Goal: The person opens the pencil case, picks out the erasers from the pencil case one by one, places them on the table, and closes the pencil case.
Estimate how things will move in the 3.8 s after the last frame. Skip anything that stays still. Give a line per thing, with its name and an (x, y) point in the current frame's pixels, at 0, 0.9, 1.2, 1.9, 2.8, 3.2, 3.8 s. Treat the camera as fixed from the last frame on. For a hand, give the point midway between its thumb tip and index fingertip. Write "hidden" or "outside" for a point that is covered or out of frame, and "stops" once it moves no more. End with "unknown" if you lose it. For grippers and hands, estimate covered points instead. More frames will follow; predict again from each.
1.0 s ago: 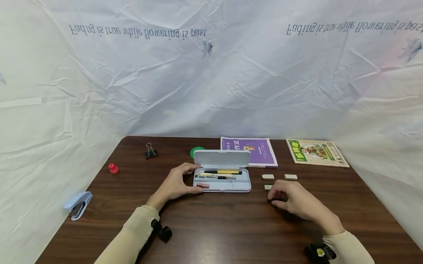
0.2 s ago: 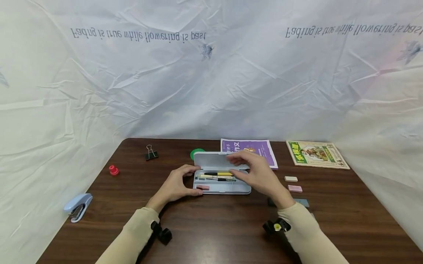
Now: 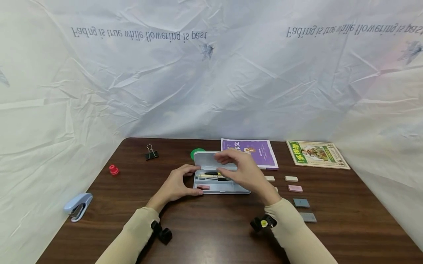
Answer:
reddish-pink eraser: (203, 188) (203, 188) (212, 175) (264, 165) (280, 209) (281, 216) (281, 216)
right hand: (216, 166) (200, 189) (210, 177) (265, 169) (280, 214) (279, 222) (271, 185)

